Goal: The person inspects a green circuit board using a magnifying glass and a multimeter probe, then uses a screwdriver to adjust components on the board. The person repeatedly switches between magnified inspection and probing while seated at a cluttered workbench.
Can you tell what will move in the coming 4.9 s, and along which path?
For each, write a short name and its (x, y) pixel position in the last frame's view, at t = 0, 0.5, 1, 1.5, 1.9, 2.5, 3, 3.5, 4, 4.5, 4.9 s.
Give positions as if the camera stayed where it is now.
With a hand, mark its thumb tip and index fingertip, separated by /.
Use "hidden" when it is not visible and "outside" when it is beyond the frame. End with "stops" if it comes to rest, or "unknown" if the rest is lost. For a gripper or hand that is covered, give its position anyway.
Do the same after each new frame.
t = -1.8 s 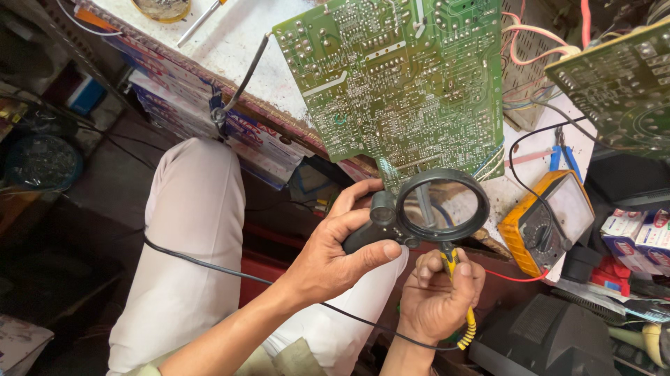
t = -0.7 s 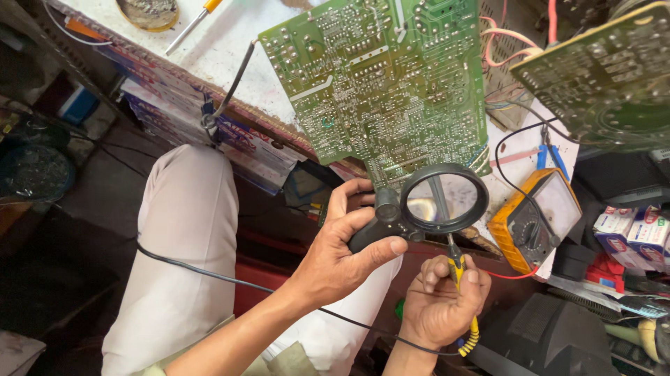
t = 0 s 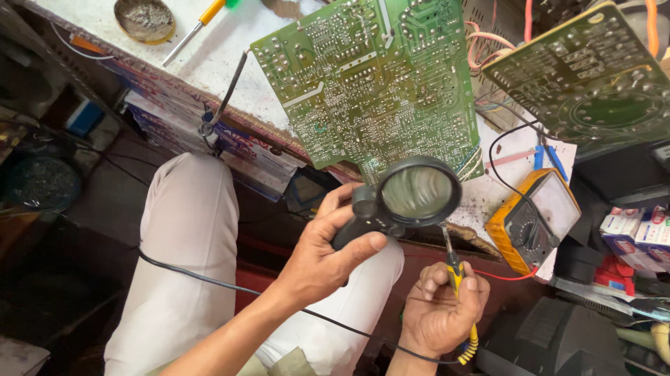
black magnifying glass: (395, 207) (382, 211) stops
yellow soldering iron: (454, 268) (430, 264) (429, 255) (429, 253) (431, 256) stops
left hand: (384, 245)/(386, 223) (372, 248)/(379, 221) stops
right hand: (473, 281)/(464, 273) (447, 273)/(437, 264) (444, 262)/(435, 257) (445, 262)/(435, 254) (446, 266)/(438, 258) (445, 264)/(436, 259) (443, 263)/(434, 259) stops

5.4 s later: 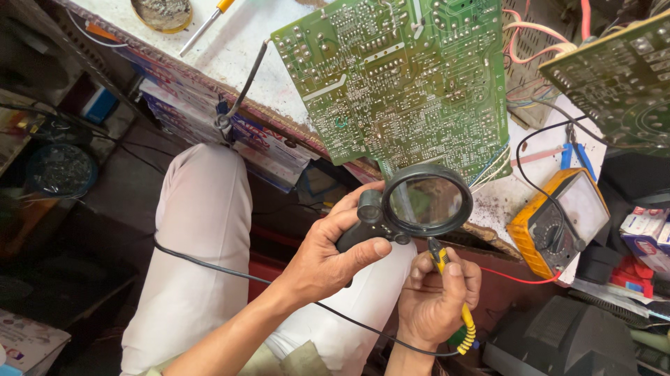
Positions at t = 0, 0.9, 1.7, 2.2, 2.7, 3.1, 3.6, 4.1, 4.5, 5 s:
black magnifying glass: (400, 213) (403, 215) (404, 213) (396, 207) (396, 207) (397, 207) (399, 207) (400, 207) (409, 203) (409, 198)
yellow soldering iron: (441, 258) (444, 260) (448, 259) (442, 256) (438, 252) (442, 253) (442, 252) (442, 252) (454, 258) (459, 267)
left hand: (387, 251)/(395, 218) (389, 252)/(396, 221) (389, 251)/(396, 221) (385, 245)/(394, 214) (387, 245)/(395, 214) (387, 245)/(396, 214) (387, 246)/(395, 214) (387, 245)/(395, 212) (394, 243)/(399, 217) (391, 237)/(393, 215)
right hand: (456, 267)/(447, 260) (460, 269)/(451, 261) (462, 266)/(453, 263) (458, 266)/(450, 260) (455, 261)/(447, 254) (458, 263)/(449, 256) (459, 261)/(450, 257) (460, 261)/(451, 253) (473, 269)/(464, 263) (475, 278)/(467, 266)

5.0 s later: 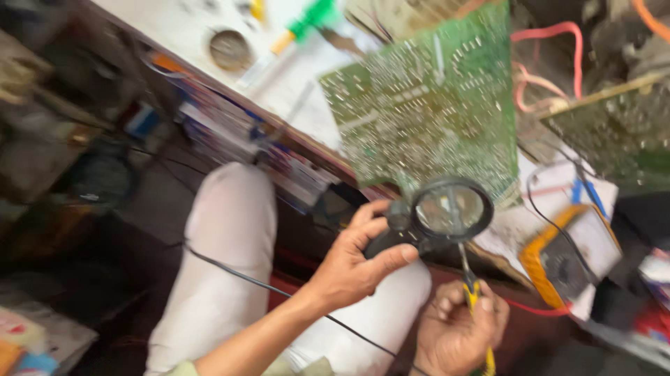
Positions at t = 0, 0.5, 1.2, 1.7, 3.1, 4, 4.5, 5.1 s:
black magnifying glass: (426, 220) (241, 250) (76, 222) (167, 208) (228, 189) (230, 187) (228, 194) (227, 195)
yellow soldering iron: (472, 289) (319, 144) outside hidden outside stops
left hand: (409, 256)/(410, 235) (223, 266)/(231, 255) (89, 228)/(93, 240) (195, 225)/(196, 232) (254, 185)/(254, 179) (253, 185)/(252, 178) (257, 195)/(258, 193) (258, 196)/(260, 194)
right hand: (487, 304)/(480, 292) (319, 168)/(328, 152) outside (289, 240)/(287, 231) (296, 211)/(305, 197) (281, 173)/(282, 177) (286, 168)/(284, 167) (273, 157)/(274, 160)

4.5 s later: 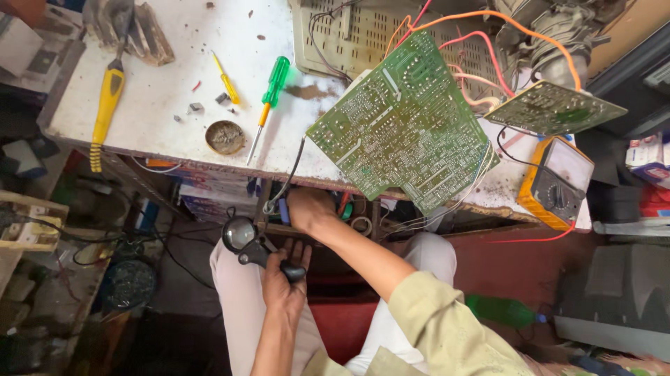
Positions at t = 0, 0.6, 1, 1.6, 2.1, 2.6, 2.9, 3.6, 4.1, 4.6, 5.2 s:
black magnifying glass: (259, 251) (258, 252) (259, 251) (259, 249) (260, 252) (282, 259) (276, 239) (332, 241) (372, 221) (368, 219) (367, 220)
orange toothbrush: hidden hidden hidden hidden hidden (379, 261) (394, 300) (464, 191) (440, 202) (431, 202) (432, 194)
left hand: (283, 241)/(283, 238) (284, 241)/(285, 239) (285, 247)/(277, 231) (285, 244)/(280, 232) (288, 242)/(292, 240) (309, 243)/(311, 241) (301, 220)/(303, 213) (362, 234)/(358, 237) (415, 204)/(401, 205) stops
right hand: (297, 208)/(294, 208) (283, 203)/(284, 205) (292, 209)/(294, 196) (287, 207)/(285, 206) (274, 191)/(283, 187) (384, 209)/(376, 203) (386, 279)/(373, 263) (453, 206)/(457, 188) (437, 208)/(441, 214) (440, 198)/(446, 205) (435, 203)/(439, 203)

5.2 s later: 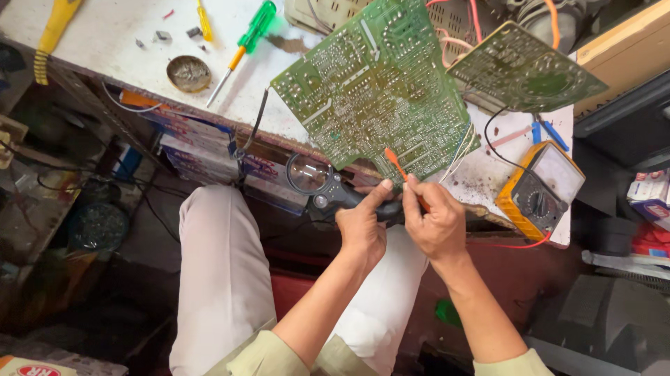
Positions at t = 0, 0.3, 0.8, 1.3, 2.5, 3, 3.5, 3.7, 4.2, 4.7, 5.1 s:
black magnifying glass: (336, 195) (335, 193) (333, 192) (328, 189) (334, 198) (72, 198) outside outside outside (283, 271) (284, 267)
orange toothbrush: (406, 179) (414, 190) (421, 175) (397, 187) (432, 219) (365, 270) (348, 287) (342, 282) (326, 275) (307, 242) (311, 204)
left hand: (388, 186)/(375, 190) (387, 186)/(375, 188) (383, 185)/(372, 187) (378, 184)/(369, 186) (372, 197)/(369, 205) (96, 205)/(78, 209) outside outside (1, 163)/outside (304, 277)/(300, 283) (300, 268)/(293, 279)
right hand: (407, 189)/(411, 189) (413, 196)/(417, 195) (416, 184)/(420, 191) (410, 182)/(415, 190) (423, 223)/(423, 223) (348, 276)/(348, 271) (332, 289)/(335, 290) (327, 285)/(331, 286) (314, 284)/(318, 280) (310, 242)/(309, 232) (313, 213)/(314, 201)

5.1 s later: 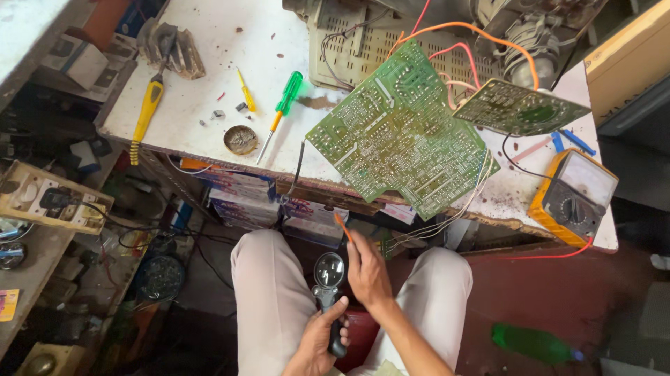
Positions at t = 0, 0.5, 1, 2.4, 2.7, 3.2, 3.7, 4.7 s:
black magnifying glass: (331, 300) (330, 301) (353, 231) (374, 197) (359, 209) (197, 344) (189, 335) hidden
yellow soldering iron: (154, 92) (154, 92) (154, 92) (154, 92) (154, 92) (154, 92) (166, 98) (144, 96)
small yellow screwdriver: (246, 92) (246, 92) (246, 92) (246, 92) (246, 92) (246, 92) (246, 92) (260, 203)
left hand: (345, 299)/(340, 310) (345, 298)/(339, 313) (353, 244)/(353, 231) (386, 217)/(382, 204) (366, 227)/(368, 224) (196, 340)/(210, 334) (195, 333)/(206, 328) unknown
right hand: (352, 245)/(352, 233) (348, 197)/(349, 186) (354, 256)/(352, 241) (339, 274)/(351, 248) (341, 279)/(346, 253) (165, 162)/(129, 123) (179, 146)/(163, 122) (282, 201)/(278, 202)

